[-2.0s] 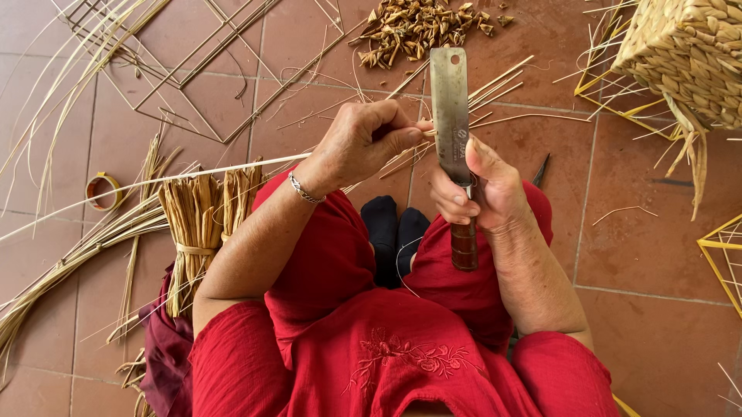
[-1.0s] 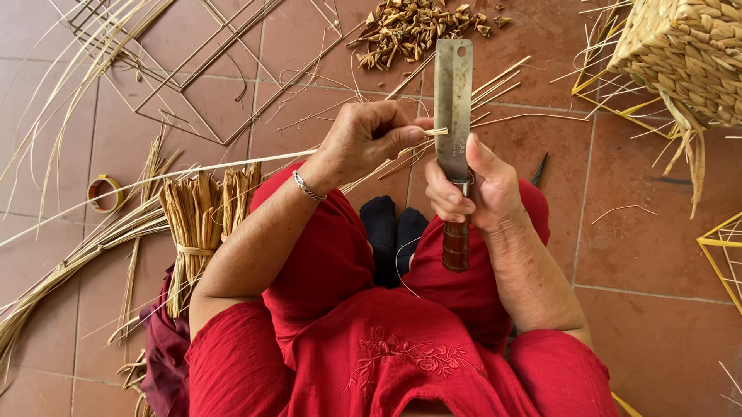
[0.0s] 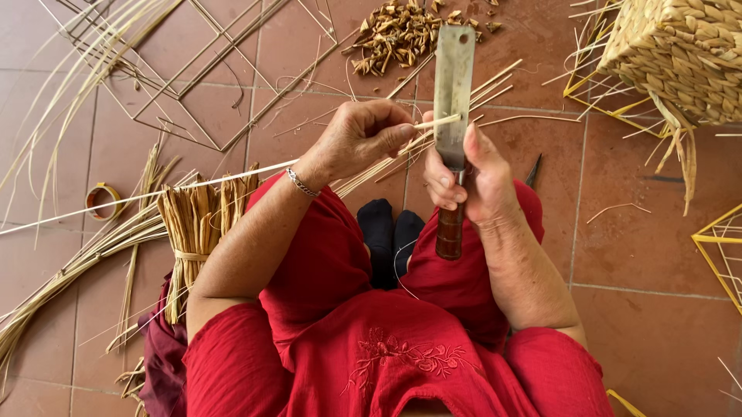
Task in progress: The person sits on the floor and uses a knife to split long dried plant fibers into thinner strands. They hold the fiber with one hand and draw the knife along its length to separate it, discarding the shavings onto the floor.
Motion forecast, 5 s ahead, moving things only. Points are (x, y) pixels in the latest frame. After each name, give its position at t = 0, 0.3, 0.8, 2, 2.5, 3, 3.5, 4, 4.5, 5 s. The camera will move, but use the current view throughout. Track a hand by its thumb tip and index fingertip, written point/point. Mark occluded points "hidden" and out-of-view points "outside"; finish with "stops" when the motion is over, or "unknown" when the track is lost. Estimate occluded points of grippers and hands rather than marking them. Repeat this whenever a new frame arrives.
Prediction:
cleaver knife with wooden handle: (451, 144) (453, 143) (441, 149) (512, 116) (577, 100) (463, 121) (479, 111) (571, 91) (513, 94) (449, 89)
long pale plant fiber strip: (269, 168) (269, 165) (270, 172) (368, 137) (361, 121) (408, 128) (463, 99) (408, 85) (403, 103) (432, 69)
left hand: (412, 131)/(413, 130) (416, 133)/(414, 135) (418, 131)/(414, 139) (321, 49)/(333, 56) (142, 12)/(170, 23) (458, 12)/(475, 25) (486, 78)/(478, 74) outside outside/(241, 12) (444, 25)/(429, 21)
right hand: (478, 128)/(425, 119) (477, 133)/(421, 121) (465, 131)/(423, 131) (536, 96)/(497, 102) (609, 88)/(560, 87) (492, 106)/(443, 100) (499, 97)/(473, 117) (599, 73)/(559, 80) (555, 77)/(493, 62) (473, 71)/(441, 59)

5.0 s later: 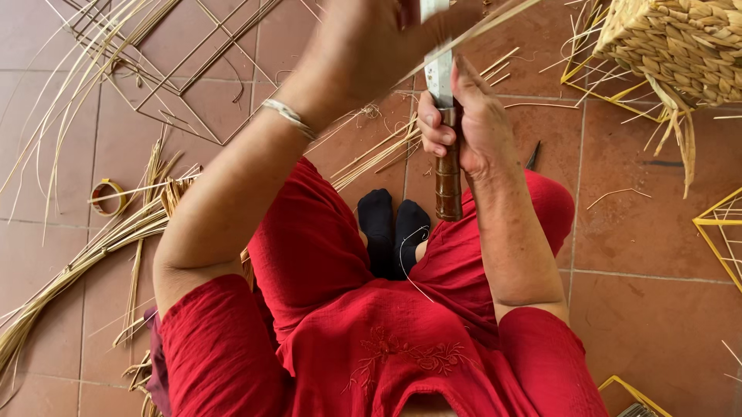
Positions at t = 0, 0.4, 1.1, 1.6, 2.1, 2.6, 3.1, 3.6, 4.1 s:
cleaver knife with wooden handle: (441, 83) (458, 72) (513, 54) (411, 85) (424, 75) (480, 54) (514, 46) (395, 101) (409, 96)
long pale plant fiber strip: (423, 64) (415, 63) (342, 61) (385, 76) (393, 70) (366, 48) (334, 53) (392, 83) (399, 80)
left hand: (433, 19)/(417, 16) (417, 10)/(413, 18) (115, 2)/(102, 18) outside (393, 25)/(387, 34) (183, 3)/(211, 4) outside outside (385, 48)/(388, 48)
right hand: (463, 64)/(432, 54) (483, 40)/(440, 48) (541, 30)/(498, 32) (430, 64)/(398, 67) (443, 55)/(411, 64) (502, 39)/(462, 47) (534, 29)/(484, 24) (408, 82)/(378, 86) (421, 73)/(406, 86)

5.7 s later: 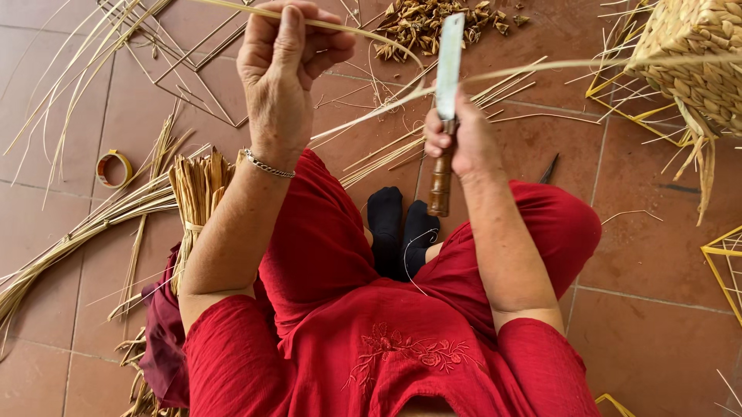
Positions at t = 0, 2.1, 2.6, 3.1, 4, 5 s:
cleaver knife with wooden handle: (445, 111) (597, 146) (631, 153) (571, 150) (579, 158) (479, 179)
long pale plant fiber strip: (412, 95) (535, 125) (553, 127) (502, 150) (474, 145) (476, 144)
right hand: (464, 87)/(434, 89) (624, 131)/(602, 160) (649, 147)/(624, 186) (593, 132)/(573, 152) (611, 142)/(573, 144) (488, 160)/(471, 160)

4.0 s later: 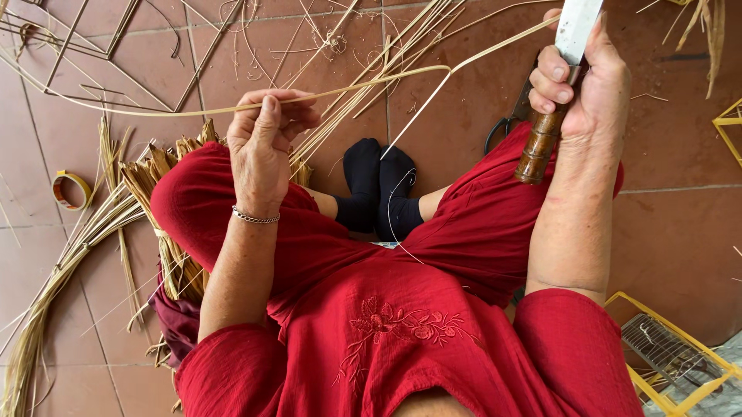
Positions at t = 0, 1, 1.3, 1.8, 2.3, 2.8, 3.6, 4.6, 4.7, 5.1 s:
cleaver knife with wooden handle: (568, 52) (445, 112) (457, 111) (483, 94) (410, 146) (412, 140) (410, 166) (475, 61) (506, 35) (621, 28)
long pale plant fiber strip: (429, 70) (432, 67) (417, 89) (383, 116) (372, 111) (375, 124) (374, 122) (391, 77) (390, 84) (383, 72)
left hand: (267, 98)/(285, 97) (427, 81)/(414, 48) (387, 84)/(385, 79) (286, 117)/(284, 117) (296, 111)/(295, 105) (358, 113)/(357, 117) (341, 123)/(337, 126) (405, 79)/(402, 75) (404, 82)/(401, 80) (390, 65)/(391, 54)
right hand: (608, 19)/(558, 34) (451, 85)/(432, 89) (460, 79)/(450, 92) (496, 63)/(471, 69) (401, 118)/(394, 125) (407, 115)/(404, 122) (386, 124)/(383, 133) (459, 57)/(506, 4) (485, 40)/outside outside

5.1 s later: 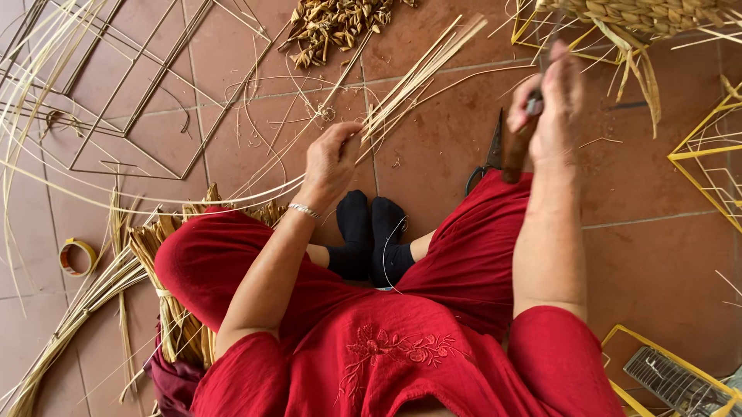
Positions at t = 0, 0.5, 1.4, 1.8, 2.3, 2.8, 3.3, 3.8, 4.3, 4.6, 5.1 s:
cleaver knife with wooden handle: (536, 95) (481, 110) (498, 97) (441, 110) (341, 118) (359, 70) (364, 37) (324, 84) (347, 65) (305, 119) (328, 84)
long pale plant fiber strip: (354, 141) (394, 117) (312, 116) (318, 92) (306, 94) (283, 94) (244, 116) (276, 94) (260, 111) (282, 86) (277, 107)
left hand: (359, 136)/(359, 128) (397, 125)/(393, 111) (304, 118)/(308, 117) (315, 96)/(314, 90) (308, 104)/(305, 91) (279, 113)/(276, 108) (241, 133)/(243, 128) (278, 109)/(275, 107) (258, 129)/(260, 121) (279, 111)/(278, 104) (277, 125)/(277, 124)
right hand: (554, 64)/(547, 48) (487, 102)/(477, 74) (502, 80)/(493, 75) (438, 97)/(428, 77) (327, 107)/(322, 76) (342, 53)/(339, 36) (351, 17)/(357, 2) (308, 73)/(312, 55) (331, 56)/(338, 39) (292, 108)/(296, 85) (315, 76)/(322, 54)

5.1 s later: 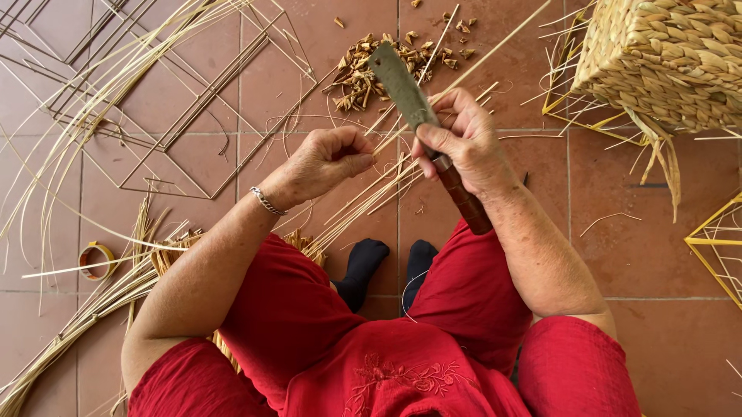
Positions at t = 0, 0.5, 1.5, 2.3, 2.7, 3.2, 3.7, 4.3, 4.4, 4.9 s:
cleaver knife with wooden handle: (429, 137) (478, 116) (433, 152) (460, 134) (458, 130) (439, 143) (474, 117) (440, 139) (456, 128) (477, 115)
long pale plant fiber strip: (378, 148) (369, 155) (386, 130) (390, 126) (392, 132) (401, 131) (383, 146) (398, 139) (392, 146) (376, 158)
left hand: (371, 163)/(369, 161) (357, 169)/(356, 169) (378, 135)/(378, 138) (382, 137)/(383, 132) (387, 142)/(387, 142) (394, 140)/(396, 143) (371, 156)/(374, 162) (392, 151)/(390, 154) (386, 156)/(385, 159) (373, 165)/(374, 168)
right hand: (421, 129)/(428, 113) (470, 102)/(478, 91) (432, 137)/(422, 108) (468, 118)/(455, 88) (449, 117)/(446, 96) (429, 132)/(428, 114) (467, 104)/(472, 87) (435, 127)/(442, 110) (447, 117)/(453, 102) (469, 103)/(478, 90)

